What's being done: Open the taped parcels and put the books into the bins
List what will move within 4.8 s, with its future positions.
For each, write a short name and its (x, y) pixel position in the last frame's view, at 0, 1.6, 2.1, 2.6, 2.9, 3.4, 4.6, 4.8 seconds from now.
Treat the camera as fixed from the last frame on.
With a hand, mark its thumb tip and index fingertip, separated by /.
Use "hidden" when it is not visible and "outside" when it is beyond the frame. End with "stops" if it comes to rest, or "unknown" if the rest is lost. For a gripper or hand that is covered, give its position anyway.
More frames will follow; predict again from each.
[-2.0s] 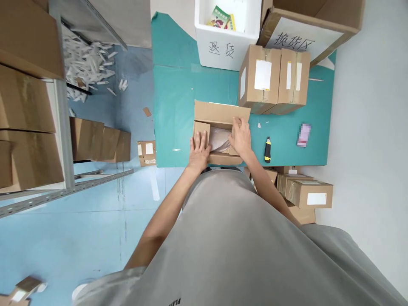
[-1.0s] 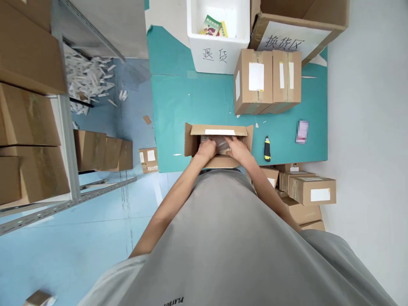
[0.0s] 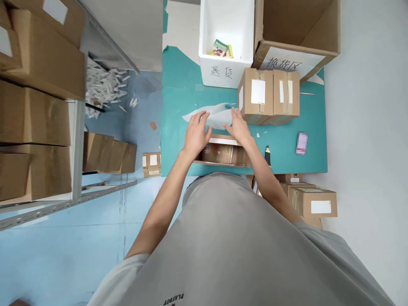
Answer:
orange book with green title panel: (218, 154) (215, 154) (224, 150) (217, 141) (221, 130) (244, 131) (254, 117) (266, 121)
left hand: (212, 127)/(211, 115) (213, 155)/(213, 135) (209, 159)/(215, 144) (203, 147)/(209, 141) (217, 149)/(217, 141) (232, 148)/(230, 139) (249, 132)/(240, 125) (262, 142)/(262, 130)

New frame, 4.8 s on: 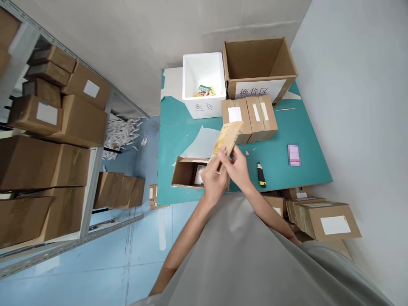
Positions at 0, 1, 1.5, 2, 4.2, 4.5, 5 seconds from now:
opened cardboard box: (199, 173) (199, 173) (199, 173) (199, 173) (207, 174) (208, 179) (209, 179)
orange book with green title panel: (226, 141) (230, 134) (227, 138) (241, 139) hidden hidden hidden
green, yellow and white book: (200, 175) (200, 175) (200, 175) (200, 175) (214, 175) (214, 175) (213, 171)
left hand: (227, 160)/(227, 149) (235, 170)/(234, 155) (219, 152)/(217, 146) (235, 159)/(233, 149) (209, 186)/(208, 171) (218, 185)/(217, 168) unknown
right hand: (220, 152)/(220, 145) (231, 148)/(227, 144) (234, 144)/(229, 140) (239, 144)/(234, 142) (225, 184)/(224, 183) (222, 197)/(222, 181) (227, 196)/(223, 179)

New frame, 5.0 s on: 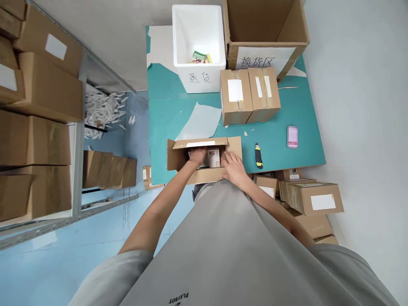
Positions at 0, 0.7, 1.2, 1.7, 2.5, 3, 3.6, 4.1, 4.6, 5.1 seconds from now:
opened cardboard box: (205, 158) (196, 151) stops
green, yellow and white book: (209, 150) (207, 133) (206, 115) (209, 114) (209, 105) (228, 112) (222, 107) (222, 109) (237, 109) (248, 48)
right hand: (223, 176)/(220, 158) (219, 140)/(224, 117) (221, 116)/(225, 102) (214, 122)/(216, 117) (214, 122)/(215, 108) (234, 119)/(229, 114) (226, 117)/(222, 117) (227, 112)/(223, 107) (231, 120)/(230, 114) (263, 52)/(263, 49)

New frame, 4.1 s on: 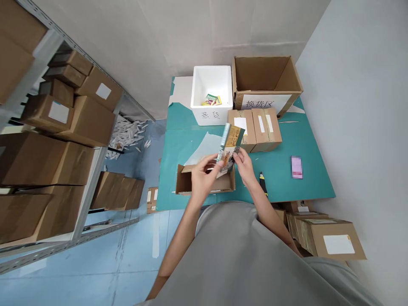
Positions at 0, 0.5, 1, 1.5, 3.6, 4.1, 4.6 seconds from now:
opened cardboard box: (205, 179) (205, 179) (205, 179) (205, 179) (203, 167) (199, 163) (204, 159)
green, yellow and white book: (229, 148) (243, 146) (253, 99) (244, 79) hidden hidden hidden
left hand: (224, 161)/(221, 153) (237, 159)/(234, 155) (245, 106)/(244, 108) (228, 89)/(229, 84) (188, 186)/(185, 192) unknown
right hand: (234, 151)/(230, 145) (238, 155)/(237, 149) (265, 102)/(265, 98) (256, 84)/(257, 85) (222, 180)/(225, 183) (218, 180)/(222, 183) (212, 175)/(221, 167)

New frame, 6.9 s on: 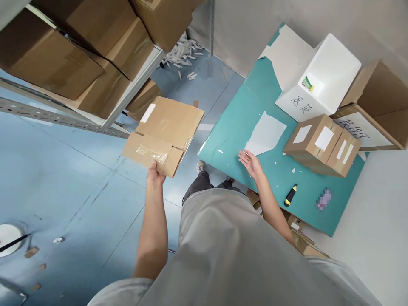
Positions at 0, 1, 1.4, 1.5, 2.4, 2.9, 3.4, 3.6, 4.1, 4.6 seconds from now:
opened cardboard box: (163, 135) (190, 131) (202, 128) stops
white wrapping sheet: (266, 133) (266, 133) (266, 133) (266, 133) (234, 133) (218, 140) (193, 117) (193, 112) (195, 139) hidden
left hand: (155, 158)/(154, 154) (186, 136)/(187, 137) (190, 146)/(189, 150) (189, 149)/(188, 152) (237, 153)/(234, 148) (214, 146)/(212, 142) (197, 123)/(196, 118) (215, 124)/(211, 116) (251, 139)/(250, 124) (300, 158)/(298, 147)
right hand: (247, 150)/(243, 150) (229, 158)/(228, 158) (230, 160)/(229, 160) (230, 163)/(229, 163) (234, 160)/(231, 158) (228, 152)/(227, 148) (234, 161)/(232, 159) (241, 169)/(239, 168) (286, 177)/(289, 176) (308, 159)/(308, 158)

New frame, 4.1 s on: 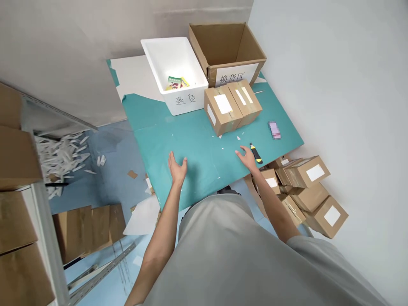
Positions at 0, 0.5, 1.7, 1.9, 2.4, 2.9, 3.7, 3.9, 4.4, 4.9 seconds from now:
taped parcel with wide white label: (222, 109) (222, 107) (203, 133) (198, 145) (201, 157) (202, 159) (202, 159) (200, 156) (207, 165) (208, 166)
left hand: (185, 159)/(172, 151) (229, 130)/(220, 124) (197, 159)/(187, 150) (190, 172)/(179, 166) (197, 181)/(189, 172) unknown
right hand: (236, 151)/(238, 147) (235, 122)/(237, 120) (220, 161)/(216, 156) (218, 146)/(218, 138) (224, 158)/(222, 152) (221, 167)/(221, 165) (225, 166)/(225, 167) (224, 163)/(224, 163) (226, 155)/(226, 158) (226, 171)/(226, 168)

